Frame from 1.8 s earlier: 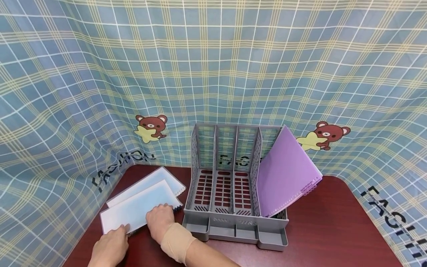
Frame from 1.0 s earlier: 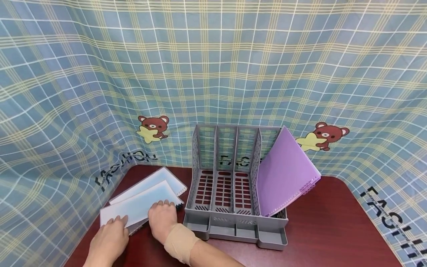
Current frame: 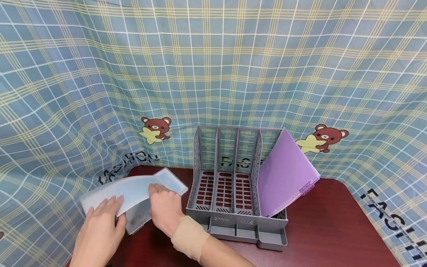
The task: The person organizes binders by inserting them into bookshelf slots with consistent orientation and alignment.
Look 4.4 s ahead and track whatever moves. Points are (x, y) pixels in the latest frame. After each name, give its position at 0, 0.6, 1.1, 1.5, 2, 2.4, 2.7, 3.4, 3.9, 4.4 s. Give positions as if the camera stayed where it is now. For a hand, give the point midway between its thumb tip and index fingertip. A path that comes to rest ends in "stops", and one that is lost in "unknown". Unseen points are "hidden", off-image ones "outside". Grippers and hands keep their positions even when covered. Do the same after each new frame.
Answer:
blue binder with black rings: (125, 194) (119, 187) (128, 159) (172, 148) (221, 144) (260, 143) (285, 143) (279, 152) (261, 159) (254, 164)
left hand: (122, 207) (108, 192) (97, 188) (116, 181) (146, 170) (163, 168) (172, 168) (192, 158) (195, 158) (195, 164)
right hand: (153, 194) (156, 186) (163, 181) (183, 176) (220, 180) (254, 182) (273, 184) (271, 185) (258, 185) (252, 187)

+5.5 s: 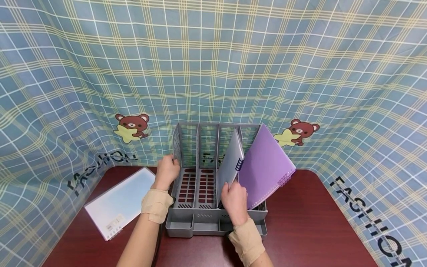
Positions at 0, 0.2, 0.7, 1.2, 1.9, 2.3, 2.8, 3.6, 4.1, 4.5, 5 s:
left hand: (176, 163) (176, 163) (175, 163) (175, 163) (176, 163) (178, 157) (169, 156) (137, 187) (126, 212) (122, 221) (120, 224)
right hand: (227, 186) (227, 186) (229, 186) (231, 184) (232, 183) (239, 177) (248, 170) (258, 166) (225, 167) (197, 174) (161, 193)

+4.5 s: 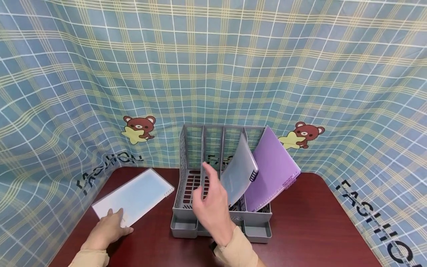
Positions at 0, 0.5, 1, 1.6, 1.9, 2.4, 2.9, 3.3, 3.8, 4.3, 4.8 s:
blue binder with clear rings: (134, 199) (133, 199) (133, 201) (135, 206) (135, 207) (135, 208) (134, 210) stops
left hand: (128, 220) (126, 223) (123, 226) (115, 230) (114, 229) (113, 229) (110, 233) (109, 234) stops
right hand: (202, 175) (166, 193) (152, 206) (144, 222) (142, 223) (143, 225) (145, 232) (144, 232) (143, 237) stops

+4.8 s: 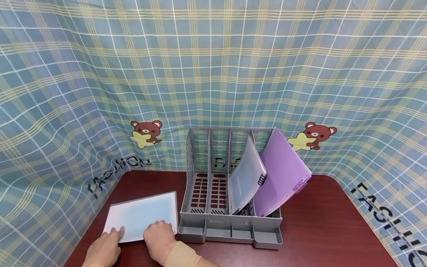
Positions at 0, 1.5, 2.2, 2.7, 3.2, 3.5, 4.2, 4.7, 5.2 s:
blue binder with clear rings: (141, 217) (138, 198) (129, 181) (194, 158) (271, 143) (288, 142) (269, 154) (256, 153) (245, 161)
left hand: (119, 241) (99, 214) (128, 199) (157, 182) (181, 172) (186, 165) (187, 160) stops
right hand: (151, 241) (154, 220) (160, 201) (197, 191) (256, 181) (272, 186) (263, 187) (255, 183) (245, 185)

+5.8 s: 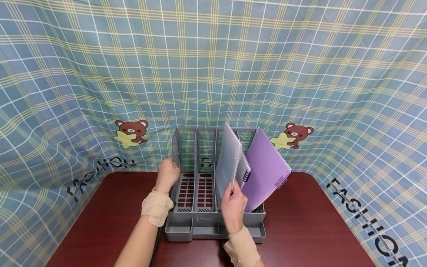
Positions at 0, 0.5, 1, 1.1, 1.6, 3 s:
right hand: (228, 185) (227, 190) (225, 191) (225, 191) (223, 194) unknown

